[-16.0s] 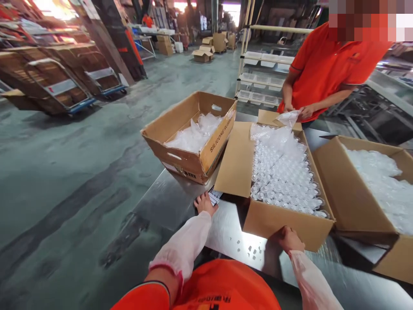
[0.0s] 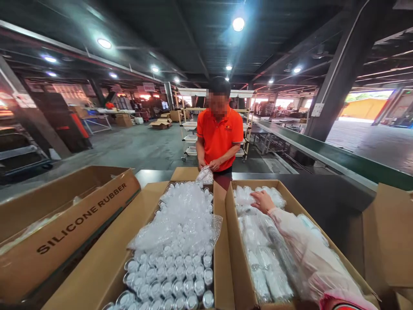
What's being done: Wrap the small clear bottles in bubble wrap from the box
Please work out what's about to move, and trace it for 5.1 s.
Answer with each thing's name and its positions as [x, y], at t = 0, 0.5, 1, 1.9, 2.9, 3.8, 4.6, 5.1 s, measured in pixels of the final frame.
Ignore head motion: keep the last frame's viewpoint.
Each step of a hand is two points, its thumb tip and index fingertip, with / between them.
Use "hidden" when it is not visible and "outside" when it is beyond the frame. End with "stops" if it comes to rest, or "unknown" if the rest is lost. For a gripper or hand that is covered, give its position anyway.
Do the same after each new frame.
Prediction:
right hand: [253, 206]/[249, 197] [241, 201]/[243, 203] outside outside/[181, 306] outside outside outside outside

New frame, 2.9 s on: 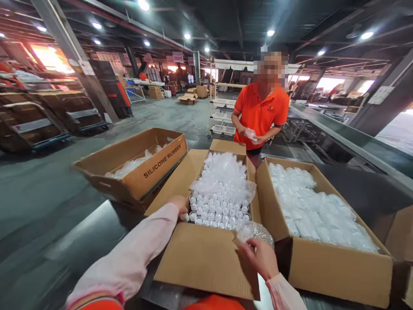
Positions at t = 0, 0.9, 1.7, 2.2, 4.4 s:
bubble wrap pouch: [254, 235] [259, 241] [259, 237] [243, 241] [242, 246]
small clear bottle: hidden [248, 258] [253, 244] [246, 239] [246, 267]
right hand: [246, 244]/[247, 246] [261, 251]/[257, 243] [248, 261]/[244, 246] [235, 267]/[230, 253] [256, 255]/[244, 251]

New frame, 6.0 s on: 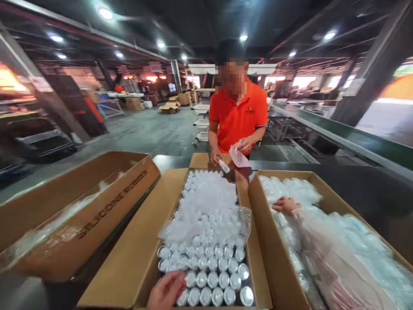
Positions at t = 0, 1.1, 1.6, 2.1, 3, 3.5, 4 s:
small clear bottle: hidden hidden hidden hidden [160, 289] outside hidden
left hand: [184, 268]/[185, 277] outside/[209, 293] outside outside [159, 303]/[166, 281] outside/[143, 294] unknown
right hand: [272, 206]/[275, 204] outside/[222, 290] outside outside outside unknown

